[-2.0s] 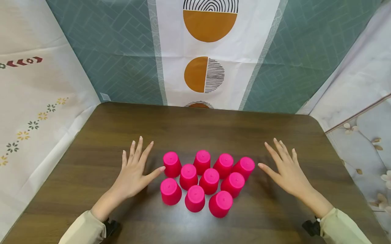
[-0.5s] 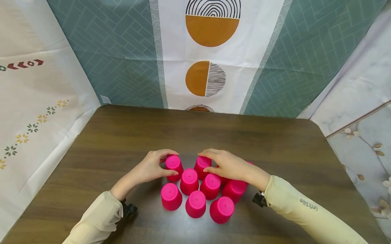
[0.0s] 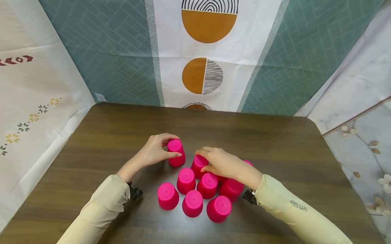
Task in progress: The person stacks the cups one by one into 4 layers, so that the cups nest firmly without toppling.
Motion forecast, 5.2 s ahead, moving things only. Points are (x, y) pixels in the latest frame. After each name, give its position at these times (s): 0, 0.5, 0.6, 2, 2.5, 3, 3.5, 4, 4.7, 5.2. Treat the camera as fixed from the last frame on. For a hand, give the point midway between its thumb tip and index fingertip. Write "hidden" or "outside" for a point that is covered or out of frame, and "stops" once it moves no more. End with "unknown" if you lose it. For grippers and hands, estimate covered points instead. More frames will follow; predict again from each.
pink plastic cup: (199, 165) (200, 165) (200, 165) (200, 167) (200, 167) (202, 145) (198, 146) (195, 149) (201, 143) (201, 143)
pink plastic cup: (168, 196) (168, 196) (168, 196) (168, 196) (168, 196) (168, 196) (166, 201) (165, 201) (166, 199) (159, 174)
left hand: (178, 148) (181, 142) (180, 143) (180, 144) (167, 156) (165, 193) (165, 199) (165, 198) (165, 197) (157, 171)
right hand: (197, 164) (196, 165) (196, 165) (196, 164) (198, 163) (204, 142) (198, 141) (194, 146) (199, 145) (212, 160)

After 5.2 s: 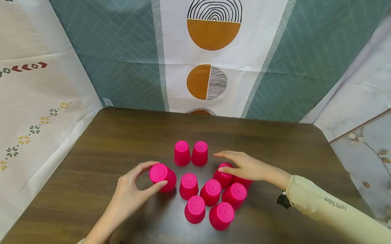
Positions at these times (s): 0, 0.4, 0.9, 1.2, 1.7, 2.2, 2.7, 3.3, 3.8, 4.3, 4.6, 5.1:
pink plastic cup: (162, 177) (182, 156) (208, 161) (215, 158) (216, 162) (216, 163) (215, 160) (223, 148) stops
pink plastic cup: (224, 175) (225, 176) (223, 176) (225, 176) (231, 178) (236, 180) (237, 178) (234, 177) (232, 177) stops
left hand: (161, 174) (180, 151) (203, 160) (210, 164) (226, 156) (228, 157) (225, 156) (227, 145) (224, 144) (208, 145) (205, 149) (206, 153)
right hand: (216, 165) (220, 174) (218, 175) stops

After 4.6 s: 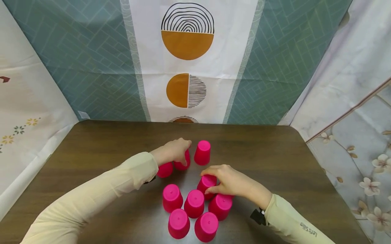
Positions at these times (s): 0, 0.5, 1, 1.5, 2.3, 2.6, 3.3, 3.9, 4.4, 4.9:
pink plastic cup: (203, 152) (203, 152) (204, 152) (201, 156) (200, 161) stops
pink plastic cup: (207, 185) (207, 185) (208, 185) (207, 185) (207, 185) (209, 186) (221, 159) (220, 160) (216, 162) (215, 164)
left hand: (187, 157) (188, 161) (208, 146) (204, 152) (202, 159) (202, 156) (175, 189) (171, 195) (168, 199) (167, 198)
right hand: (202, 185) (202, 185) (203, 185) (202, 185) (202, 184) (205, 185) (221, 154) (218, 156) (214, 160) (213, 162)

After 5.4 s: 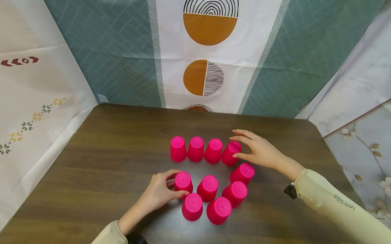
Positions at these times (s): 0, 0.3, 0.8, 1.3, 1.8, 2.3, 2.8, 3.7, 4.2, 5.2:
pink plastic cup: (183, 184) (181, 180) (171, 152) (180, 132) (187, 132) stops
pink plastic cup: (243, 174) (243, 174) (243, 174) (244, 176) (245, 176) (246, 177) (246, 177) (245, 177) (248, 175) (225, 136)
left hand: (184, 184) (182, 176) (171, 150) (175, 126) (183, 124) (185, 126) (186, 127) (183, 177) (198, 203) (196, 209)
right hand: (232, 149) (236, 160) (239, 172) (242, 174) (243, 176) (243, 176) (243, 176) (241, 175) (245, 174) (224, 134)

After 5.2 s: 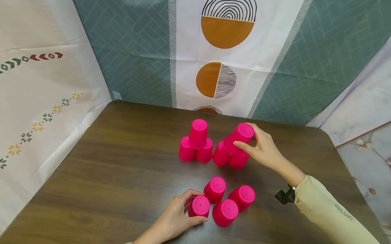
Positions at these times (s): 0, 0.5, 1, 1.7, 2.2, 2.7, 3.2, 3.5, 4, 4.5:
pink plastic cup: (239, 138) (221, 136) (218, 136) (217, 135) (222, 136) stops
pink plastic cup: (199, 209) (199, 209) (199, 210) (199, 210) (201, 205) (194, 179) (226, 155) (242, 150) (245, 133) (243, 138)
left hand: (204, 209) (204, 211) (205, 211) (205, 211) (207, 206) (199, 179) (229, 153) (244, 145) (250, 129) (248, 135)
right hand: (236, 136) (218, 135) (215, 135) (215, 133) (229, 142) (241, 172) (243, 195) stops

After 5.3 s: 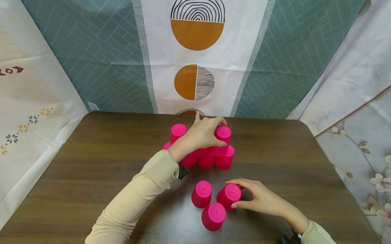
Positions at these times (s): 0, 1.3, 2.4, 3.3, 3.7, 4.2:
pink plastic cup: (229, 197) (237, 166) (221, 117) (214, 118) stops
left hand: (224, 135) (205, 191) stops
right hand: (227, 195) (239, 165) (224, 113) (213, 112) (212, 111) (224, 117)

